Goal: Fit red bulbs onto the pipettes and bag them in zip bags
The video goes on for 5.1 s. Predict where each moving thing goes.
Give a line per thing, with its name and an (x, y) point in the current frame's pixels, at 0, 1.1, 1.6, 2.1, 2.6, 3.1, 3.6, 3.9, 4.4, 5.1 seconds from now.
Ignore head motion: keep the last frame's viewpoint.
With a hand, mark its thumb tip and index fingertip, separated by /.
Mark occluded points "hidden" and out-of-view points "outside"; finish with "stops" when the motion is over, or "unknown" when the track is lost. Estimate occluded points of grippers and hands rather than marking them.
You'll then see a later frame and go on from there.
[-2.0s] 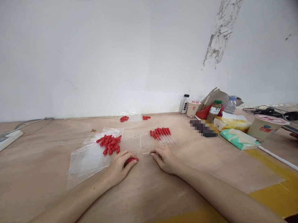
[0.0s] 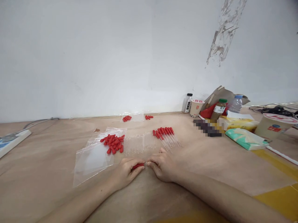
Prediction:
red rubber bulb: (138, 165) (163, 130) hidden hidden hidden hidden hidden hidden hidden hidden
clear glass pipette: (149, 164) (167, 139) hidden hidden hidden hidden hidden hidden hidden hidden
red rubber bulb: hidden hidden hidden hidden (116, 138) (130, 163) (133, 161) (134, 160) (137, 165) (136, 171)
clear glass pipette: hidden hidden hidden hidden (153, 141) (158, 143) (148, 158) (147, 159) (146, 163) (147, 168)
left hand: (143, 166)/(147, 165) (136, 160)/(137, 162) (136, 160)/(131, 164) (123, 146)/(121, 149) (123, 136)/(118, 139) (128, 164)/(129, 164) (135, 162)/(138, 162) (136, 162)/(137, 163) (137, 166)/(140, 166) (140, 171)/(143, 172)
right hand: (149, 163)/(148, 166) (163, 137)/(164, 137) (159, 138)/(160, 139) (155, 140)/(155, 139) (154, 137)/(156, 140) (162, 145)/(158, 146) (153, 159)/(149, 160) (152, 161)/(148, 161) (151, 163)/(147, 165) (150, 168)/(148, 172)

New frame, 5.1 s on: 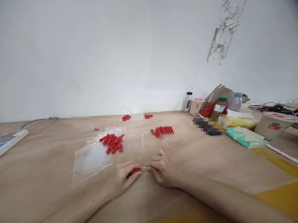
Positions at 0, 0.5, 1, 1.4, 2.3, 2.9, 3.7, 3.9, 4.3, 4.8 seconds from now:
red rubber bulb: (136, 170) (156, 134) (165, 128) (165, 128) hidden hidden hidden hidden hidden hidden
clear glass pipette: (146, 168) (163, 143) (170, 137) (170, 137) hidden hidden hidden hidden hidden hidden
red rubber bulb: hidden hidden hidden hidden (111, 148) (137, 165) (136, 160) (137, 162) (137, 165) (136, 167)
clear glass pipette: hidden hidden hidden hidden (151, 139) (156, 142) (147, 159) (146, 161) (147, 163) (146, 164)
left hand: (140, 171)/(142, 172) (125, 154)/(126, 147) (119, 150)/(119, 147) (119, 150)/(119, 148) (119, 146)/(116, 146) (132, 167)/(134, 167) (138, 162)/(141, 160) (139, 164)/(142, 162) (140, 167)/(143, 168) (141, 168)/(143, 168)
right hand: (150, 167)/(148, 171) (163, 140)/(161, 145) (167, 132)/(169, 135) (167, 133)/(169, 136) (153, 137)/(153, 138) (161, 146)/(156, 142) (153, 160)/(148, 161) (152, 161)/(147, 163) (153, 162)/(148, 165) (149, 164)/(145, 167)

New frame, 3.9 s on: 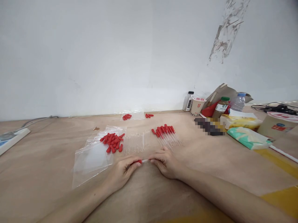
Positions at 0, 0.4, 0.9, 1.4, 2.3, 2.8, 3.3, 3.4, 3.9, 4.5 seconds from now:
red rubber bulb: (138, 162) (138, 165) (137, 167) (163, 124) hidden hidden hidden hidden hidden hidden
clear glass pipette: (147, 160) (147, 163) (147, 164) (169, 132) hidden hidden hidden hidden hidden hidden
red rubber bulb: hidden hidden hidden hidden (114, 150) (115, 149) (136, 166) (136, 167) (134, 160) (137, 161)
clear glass pipette: hidden hidden hidden hidden hidden (150, 140) (153, 132) (157, 134) (148, 156) (147, 160)
left hand: (139, 163)/(143, 162) (141, 167)/(143, 167) (141, 167)/(144, 168) (121, 151)/(123, 146) (123, 150)/(119, 147) (121, 147)/(117, 150) (137, 168)/(138, 168) (140, 169)/(142, 164) (137, 160)/(137, 161) (139, 164)/(142, 163)
right hand: (152, 160)/(148, 162) (153, 162)/(148, 165) (150, 164)/(145, 167) (167, 132)/(165, 135) (156, 136)/(157, 140) (152, 136)/(152, 136) (154, 134)/(155, 139) (157, 134)/(158, 138) (154, 158)/(150, 159) (153, 159)/(146, 160)

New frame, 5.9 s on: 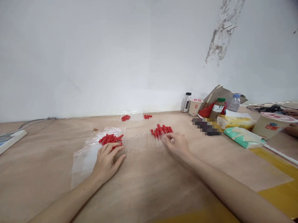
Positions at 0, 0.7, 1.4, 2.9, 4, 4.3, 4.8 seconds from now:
red rubber bulb: (160, 128) (167, 128) hidden hidden hidden hidden hidden
clear glass pipette: (165, 138) (172, 136) hidden hidden hidden hidden hidden
red rubber bulb: hidden hidden (113, 150) (136, 162) (137, 160) (137, 158) (158, 125)
clear glass pipette: hidden hidden (149, 140) (148, 161) (146, 159) (145, 158) (164, 133)
left hand: (123, 155)/(125, 148) (122, 154)/(122, 152) (120, 149)/(117, 148) (140, 164)/(142, 162) (140, 161)/(142, 160) (139, 159)/(142, 158) (132, 159)/(134, 157)
right hand: (166, 137)/(164, 139) (171, 133)/(172, 135) (153, 138)/(153, 137) (153, 162)/(149, 164) (149, 157)/(147, 160) (146, 158)/(144, 160) (162, 131)/(162, 134)

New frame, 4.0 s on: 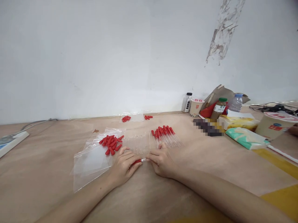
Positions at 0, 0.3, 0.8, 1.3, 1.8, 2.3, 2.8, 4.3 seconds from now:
red rubber bulb: (137, 161) (137, 160) (159, 126) (164, 129) hidden hidden hidden hidden
clear glass pipette: (146, 160) (146, 159) (165, 134) (169, 138) hidden hidden hidden hidden
red rubber bulb: hidden hidden hidden hidden hidden (108, 143) (109, 144) (138, 158)
clear glass pipette: hidden hidden hidden hidden hidden (148, 142) (154, 138) (148, 157)
left hand: (140, 162)/(142, 162) (140, 160)/(142, 159) (132, 160)/(135, 158) (132, 160)/(135, 160) (133, 160)/(135, 160) (112, 142)/(110, 141) (114, 141)/(113, 143) (141, 160)/(142, 159)
right hand: (149, 158)/(148, 162) (146, 159)/(144, 161) (163, 131)/(163, 135) (167, 134)/(167, 135) (160, 136)/(159, 138) (150, 137)/(151, 138) (154, 138)/(155, 139) (153, 158)/(149, 159)

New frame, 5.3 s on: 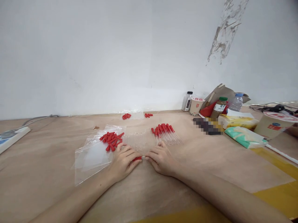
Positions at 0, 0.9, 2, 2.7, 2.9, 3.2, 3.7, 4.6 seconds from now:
red rubber bulb: (137, 159) (167, 126) hidden hidden hidden hidden hidden hidden
clear glass pipette: (146, 157) (173, 134) hidden hidden hidden hidden hidden hidden
red rubber bulb: hidden hidden (113, 144) (136, 153) (137, 155) (137, 154) (137, 156) (138, 160)
clear glass pipette: hidden hidden (145, 140) (151, 134) (152, 147) (148, 152) (147, 155) (147, 159)
left hand: (141, 159)/(142, 158) (131, 155)/(134, 151) (118, 143)/(116, 143) (135, 155)/(140, 151) (140, 156)/(141, 156) (139, 155)/(140, 154) (140, 157)/(141, 158) (141, 160)/(141, 162)
right hand: (148, 157)/(148, 159) (171, 132)/(171, 134) (146, 135)/(148, 135) (153, 136)/(149, 136) (157, 148)/(154, 148) (153, 153)/(151, 154) (152, 154)/(149, 156) (150, 158)/(150, 161)

